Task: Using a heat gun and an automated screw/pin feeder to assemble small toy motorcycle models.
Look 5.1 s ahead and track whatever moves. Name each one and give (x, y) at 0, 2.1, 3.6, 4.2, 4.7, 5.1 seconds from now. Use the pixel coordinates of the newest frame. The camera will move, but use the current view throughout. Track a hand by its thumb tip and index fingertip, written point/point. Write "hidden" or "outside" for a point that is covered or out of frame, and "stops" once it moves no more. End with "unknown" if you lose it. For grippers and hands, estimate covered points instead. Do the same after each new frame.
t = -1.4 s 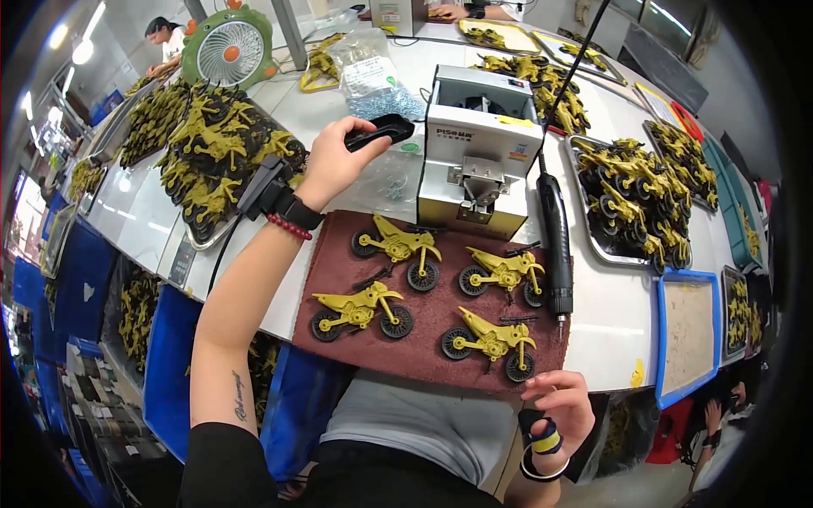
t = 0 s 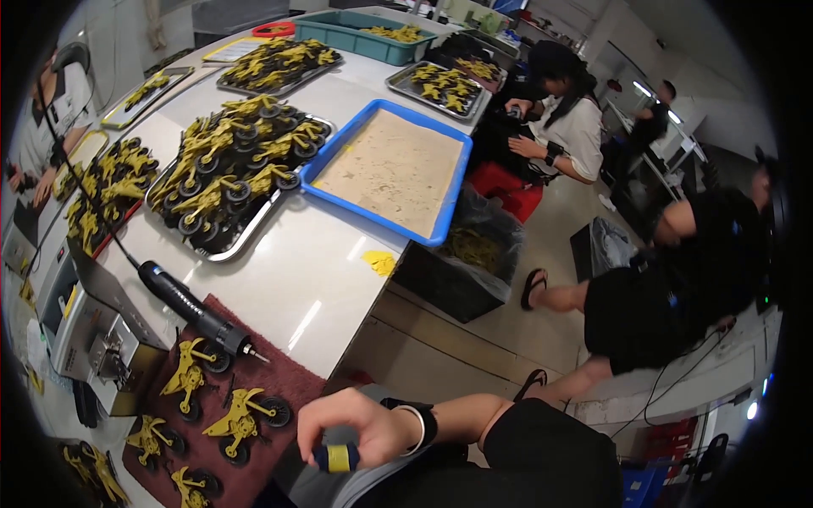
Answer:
right hand: (319, 464)/(313, 457) outside/(279, 497) outside/(295, 494) outside/(313, 493) outside/(331, 486) outside/(332, 491)

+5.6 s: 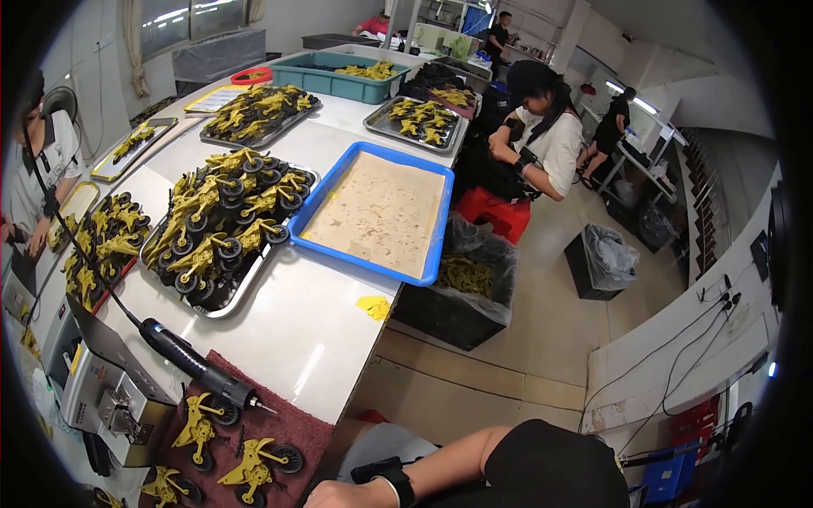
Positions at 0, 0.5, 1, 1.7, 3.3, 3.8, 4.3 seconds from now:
black electric screwdriver: (194, 364) (194, 364) (194, 364) (194, 364) (194, 364) (194, 364) (209, 340)
right hand: outside outside outside (315, 488)/(309, 476) (347, 405)/(305, 393) (252, 391)/(232, 389) (205, 344)/(199, 301)

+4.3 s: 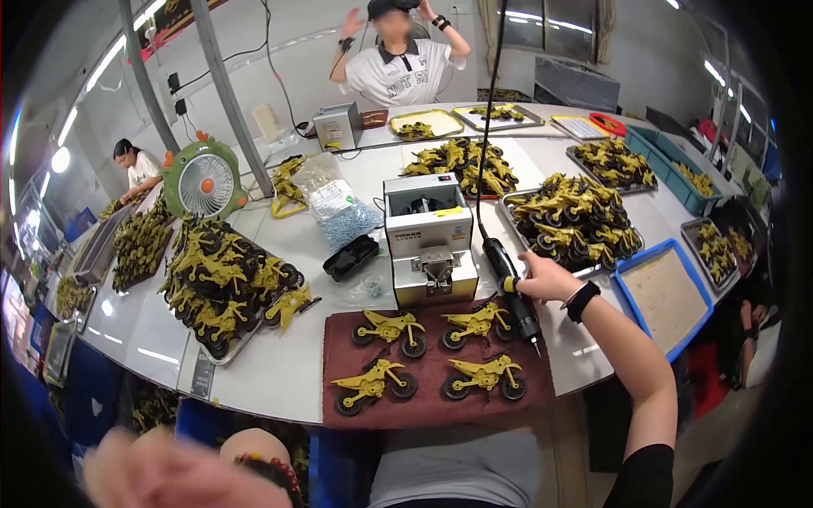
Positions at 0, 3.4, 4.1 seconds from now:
black electric screwdriver: (511, 287) (641, 299) (577, 291)
right hand: (516, 286)/(524, 260) (623, 301)/(632, 258) (542, 301)/(555, 276)

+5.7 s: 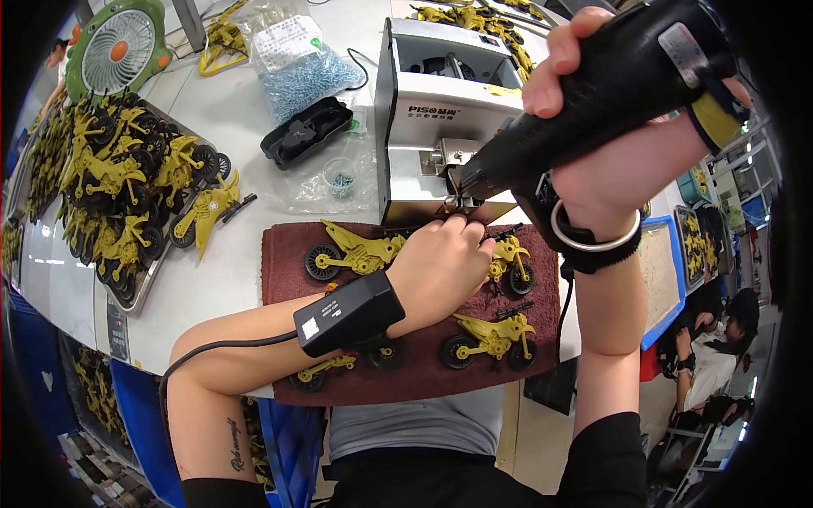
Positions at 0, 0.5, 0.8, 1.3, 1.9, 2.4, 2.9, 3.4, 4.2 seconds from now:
black electric screwdriver: (597, 99) (655, 212) (630, 255) (613, 258) (620, 154) (592, 123) (637, 216) (615, 212) (589, 120)

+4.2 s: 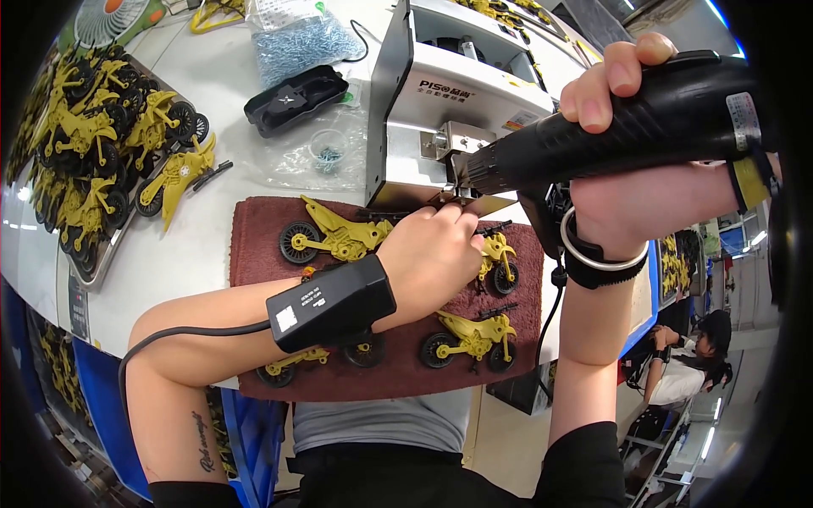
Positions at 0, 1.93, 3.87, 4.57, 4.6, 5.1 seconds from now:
black electric screwdriver: (620, 128) (640, 287) (641, 322) (644, 327) stops
left hand: (463, 270)/(473, 240) (461, 273)/(471, 242) (482, 308)/(477, 296) (493, 305)/(483, 294) stops
right hand: (767, 187)/(650, 46) (720, 361)/(674, 246) (724, 365)/(708, 303) (727, 369)/(713, 310) (727, 370)/(714, 311) (724, 378)/(712, 314)

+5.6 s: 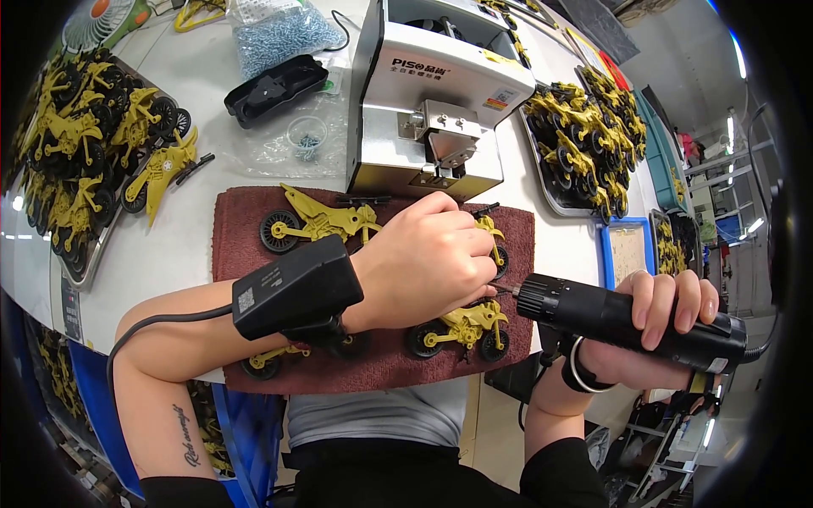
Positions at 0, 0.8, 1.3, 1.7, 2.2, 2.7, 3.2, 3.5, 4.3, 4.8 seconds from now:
black electric screwdriver: (633, 319) (633, 265) (624, 265) (663, 259) (640, 119) (602, 95) (603, 242) (576, 241) (618, 106) (607, 178)
left hand: (480, 290)/(471, 280) (444, 256)/(472, 236) (442, 255)/(470, 235) (446, 261)/(474, 239) (493, 357)/(510, 278) (485, 338)/(490, 268) (488, 348)/(490, 272) (487, 344)/(489, 279) (487, 336)/(492, 267) (489, 336)/(494, 267)
right hand: (714, 367)/(704, 313) (723, 332)/(661, 225) (712, 345)/(651, 228) (756, 323)/(725, 215) unknown

